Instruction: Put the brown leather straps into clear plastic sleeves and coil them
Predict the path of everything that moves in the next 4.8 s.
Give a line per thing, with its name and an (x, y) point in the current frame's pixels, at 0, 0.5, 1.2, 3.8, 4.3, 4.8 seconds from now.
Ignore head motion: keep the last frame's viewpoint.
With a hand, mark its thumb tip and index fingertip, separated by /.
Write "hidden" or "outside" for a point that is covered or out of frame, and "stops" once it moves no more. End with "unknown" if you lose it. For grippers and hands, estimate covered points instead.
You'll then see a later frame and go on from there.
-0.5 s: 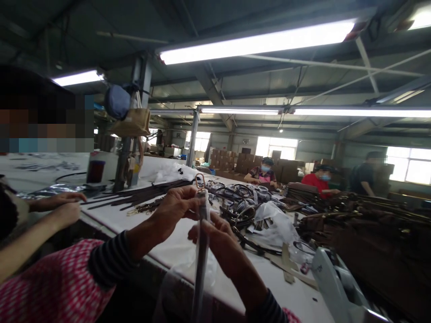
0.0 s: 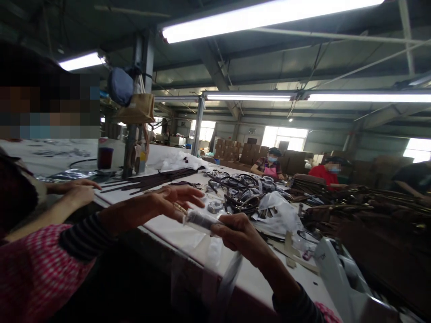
brown leather strap in clear sleeve: (205, 222) (209, 243) (210, 238) (199, 254) (199, 260) (204, 265)
left hand: (181, 218)/(203, 199) (201, 251)/(189, 266) (210, 253)/(213, 256) (201, 238)/(194, 252) (208, 270)/(208, 260) (212, 270)/(205, 289)
right hand: (211, 227)/(222, 242) (214, 252)/(214, 243) (224, 221)/(218, 220) unknown

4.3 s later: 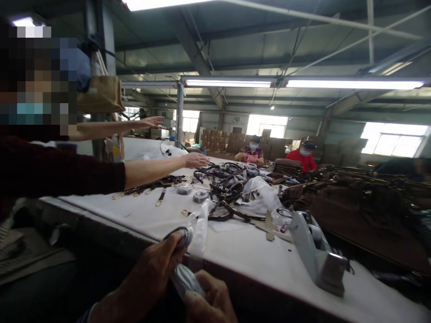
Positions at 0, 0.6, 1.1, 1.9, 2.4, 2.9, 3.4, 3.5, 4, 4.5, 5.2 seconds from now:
brown leather strap in clear sleeve: (180, 249) (184, 253) (185, 229) (201, 190) (212, 199) (204, 216) (211, 226) (215, 232) (226, 229) (225, 224) (228, 240)
left hand: (189, 257)/(189, 248) (191, 257)/(186, 275) (192, 238)/(194, 231) (196, 177)/(205, 179) (213, 203)/(212, 206) (201, 225)/(197, 219) (204, 236)/(210, 238) (209, 235)/(217, 236) (223, 223)/(227, 227) (229, 232)/(238, 224) (223, 246)/(226, 245)
right hand: (186, 296)/(180, 297) (196, 242)/(189, 256) (198, 270)/(186, 274) (198, 230)/(193, 233) (211, 221)/(200, 233) (223, 228)/(220, 221) (229, 221)/(233, 239) (237, 222)/(236, 243) (228, 227)/(224, 225) (236, 227)/(231, 227) (239, 243)/(232, 235)

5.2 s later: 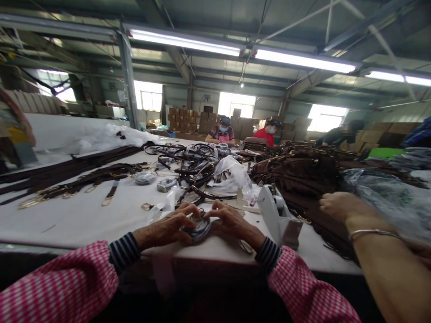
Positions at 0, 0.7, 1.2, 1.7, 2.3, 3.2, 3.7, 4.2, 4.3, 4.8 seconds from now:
brown leather strap in clear sleeve: (198, 229) (202, 225) (202, 215) (200, 218) (186, 217) (192, 219) (190, 218) (189, 216) (192, 218) (196, 213)
beige paper strip: hidden hidden hidden hidden (235, 207) (214, 199) (199, 218) (202, 226) (202, 226) (206, 231)
left hand: (192, 238)/(196, 235) (190, 228)/(195, 232) (206, 224)/(206, 225) (203, 222)/(198, 225) (187, 205)/(188, 215) (192, 207)/(193, 219) (191, 207)/(193, 217) (196, 210)/(193, 220) (197, 210)/(195, 220) (204, 205)/(197, 215)

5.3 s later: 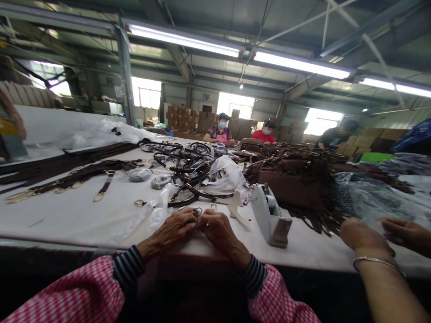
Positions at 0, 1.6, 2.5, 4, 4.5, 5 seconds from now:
brown leather strap in clear sleeve: (197, 220) (188, 217) (177, 213) hidden (199, 215) (199, 214)
left hand: (198, 224)/(197, 230) (193, 225)/(193, 225) (181, 204)/(182, 212) unknown
right hand: (200, 226)/(197, 230) (196, 219)/(194, 224) (192, 220)/(182, 200) (284, 210)/(291, 221) (286, 211)/(288, 217) (291, 219)/(291, 226)

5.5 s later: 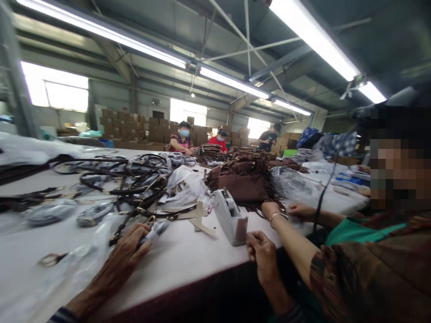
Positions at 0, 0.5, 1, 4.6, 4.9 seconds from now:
brown leather strap in clear sleeve: (150, 234) (155, 243) (145, 252) hidden hidden
brown leather strap in clear sleeve: hidden hidden hidden (107, 165) (73, 171)
piece of clear tape: (215, 230) (165, 247) (153, 251) hidden hidden
left hand: (154, 238)/(153, 240) (158, 243)/(156, 252) (148, 251)/(148, 262) (42, 229)/(69, 218) (74, 236)/(77, 235)
right hand: (244, 233)/(249, 241) (164, 246)/(172, 257) (151, 249)/(165, 260) (107, 118)/(129, 134) (47, 98)/(78, 121)

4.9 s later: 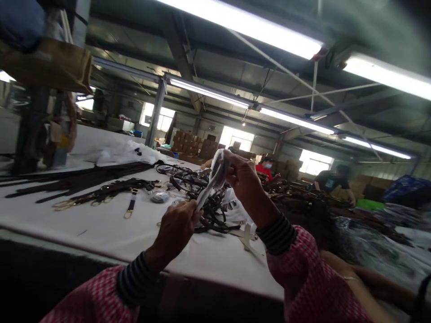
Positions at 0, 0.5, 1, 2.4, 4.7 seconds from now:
brown leather strap in clear sleeve: (213, 179) (223, 189) hidden (171, 262) (196, 292)
left hand: (201, 213)/(198, 213) (171, 228)/(167, 247) unknown
right hand: (225, 151)/(226, 158) (271, 171)/(264, 178) (236, 322)/(226, 289) (168, 297)/(159, 313) (230, 276)/(230, 287)

